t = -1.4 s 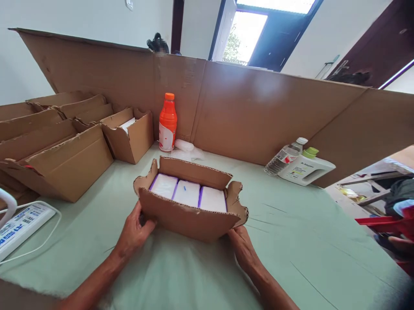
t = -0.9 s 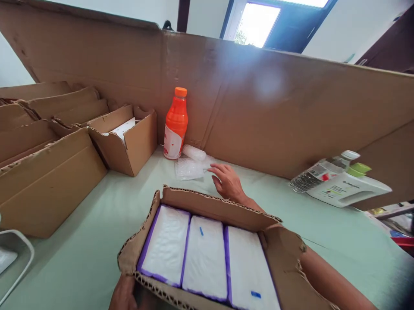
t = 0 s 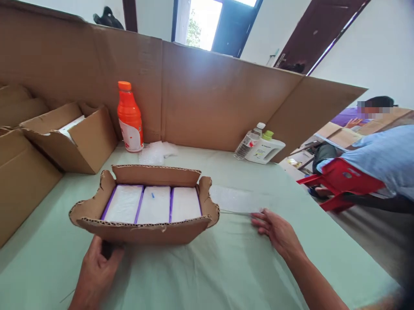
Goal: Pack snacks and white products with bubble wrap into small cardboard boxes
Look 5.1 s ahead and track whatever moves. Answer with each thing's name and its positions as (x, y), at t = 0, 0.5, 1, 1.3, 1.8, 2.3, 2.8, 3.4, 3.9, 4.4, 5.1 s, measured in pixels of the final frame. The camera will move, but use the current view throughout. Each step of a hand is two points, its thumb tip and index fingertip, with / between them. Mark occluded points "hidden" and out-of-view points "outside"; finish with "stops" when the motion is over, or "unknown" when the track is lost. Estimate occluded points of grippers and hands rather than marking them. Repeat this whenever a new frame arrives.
cardboard box of white and purple packs: (150, 211) (151, 209) (149, 193) stops
long bubble wrap strip: (239, 201) (242, 205) (234, 201) (241, 207) (222, 287) (185, 278) (162, 306) (128, 284) (141, 273) (137, 280) (153, 173)
left hand: (122, 241)/(116, 237) (126, 236)/(116, 228) (127, 231)/(109, 212) (122, 265)/(112, 243) (166, 280)/(150, 243) (120, 279)/(118, 245) (118, 306)/(121, 273) (111, 279)/(106, 245) (105, 278)/(103, 249) (99, 283)/(100, 249) (122, 177)/(134, 166)
right hand: (260, 210)/(261, 213) (193, 240)/(190, 211) (196, 202)/(194, 191) (215, 211)/(210, 211) outside/(171, 305) (250, 260)/(245, 251) (225, 257)/(229, 260) (156, 268)/(150, 262) (179, 248)/(179, 246) (174, 273)/(168, 237) (180, 181)/(173, 187)

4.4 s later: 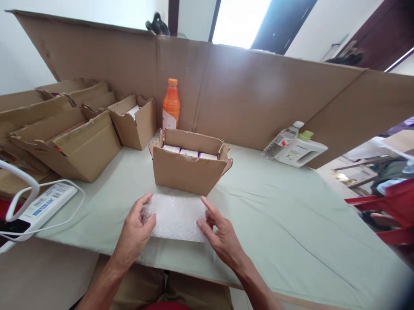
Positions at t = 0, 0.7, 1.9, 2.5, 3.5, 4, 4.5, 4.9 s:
cardboard box of white and purple packs: (189, 164) (189, 164) (193, 164) (108, 151) (112, 143) stops
long bubble wrap strip: (176, 217) (191, 151) (101, 137) stops
left hand: (153, 212)/(151, 195) (169, 150)/(177, 144) (161, 178)/(157, 161) (114, 196)/(95, 181) outside (7, 161)/outside (16, 158)/outside (11, 172)/outside
right hand: (202, 220)/(199, 197) (212, 159)/(205, 164) (208, 190)/(212, 184) (139, 160)/(143, 149) (133, 176)/(133, 168) stops

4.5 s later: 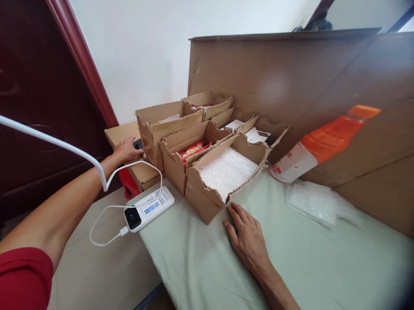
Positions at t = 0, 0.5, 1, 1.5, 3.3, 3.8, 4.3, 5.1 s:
cardboard box of white and purple packs: (226, 177) (226, 177) (226, 177) (226, 177) (232, 196) outside outside (215, 190)
left hand: (145, 153)/(136, 140) (139, 163)/(135, 151) (140, 154)/(131, 142) unknown
right hand: (227, 220)/(225, 208) (227, 219)/(226, 208) (227, 219)/(226, 208) (227, 220)/(226, 208) (280, 217)/(278, 202) unknown

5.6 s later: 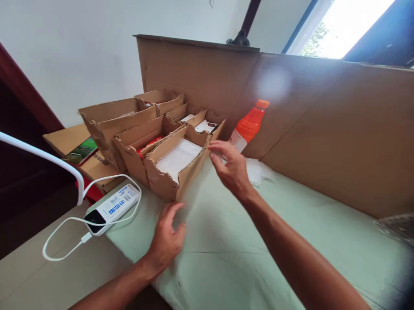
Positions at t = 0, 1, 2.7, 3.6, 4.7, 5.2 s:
long bubble wrap strip: (179, 158) (250, 153) (250, 185) stops
small bubble wrap piece: (188, 118) (188, 118) (182, 118) (182, 111) hidden hidden
folded bubble wrap piece: hidden (126, 117) (126, 117) (126, 117) hidden (137, 122)
left hand: (183, 223)/(186, 206) (206, 204)/(212, 199) (197, 183)/(216, 178) (160, 141)/(160, 146) (138, 126)/(141, 127) (136, 125)/(137, 128)
right hand: (208, 156)/(202, 152) (261, 134)/(264, 136) (185, 121)/(179, 121) (190, 111)/(187, 114) (211, 128)/(206, 132) (164, 103)/(160, 102)

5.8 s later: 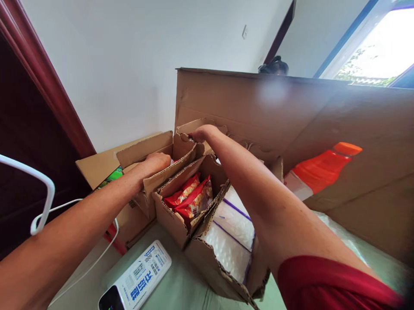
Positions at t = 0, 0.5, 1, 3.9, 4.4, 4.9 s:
cardboard box of white and purple packs: (226, 245) (226, 245) (226, 245) outside outside outside
long bubble wrap strip: (329, 269) (329, 269) (329, 269) (329, 269) (329, 269) outside
small bubble wrap piece: (231, 146) (299, 158) (316, 245) stops
folded bubble wrap piece: (171, 161) (166, 154) (310, 176) (265, 206) stops
left hand: (174, 167)/(170, 165) (170, 161)/(165, 163) outside/(407, 196) outside outside/(297, 302) outside
right hand: (184, 139)/(188, 138) (320, 168)/(310, 162) (344, 254)/(326, 238) unknown

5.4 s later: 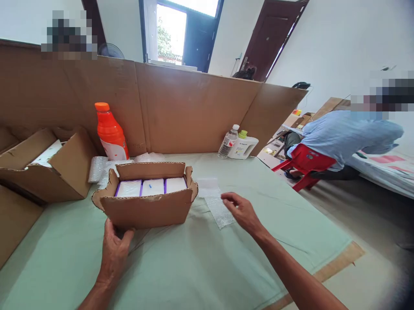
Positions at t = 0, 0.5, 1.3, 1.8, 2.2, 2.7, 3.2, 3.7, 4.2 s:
cardboard box of white and purple packs: (146, 198) (157, 203) (155, 200) stops
long bubble wrap strip: (215, 201) (215, 201) (216, 203) (281, 266) (285, 263) (177, 262) (169, 257) (171, 264) (141, 276)
left hand: (134, 223)/(124, 212) (139, 227)/(129, 218) (124, 239)/(99, 221) (215, 247)/(194, 203) (211, 286)/(212, 264) (127, 255)/(135, 237) (128, 285)/(136, 264) (110, 295)/(115, 279) (125, 267)/(124, 242)
right hand: (224, 199)/(220, 196) (190, 219)/(188, 207) (215, 193)/(210, 193) (303, 242)/(289, 238) unknown

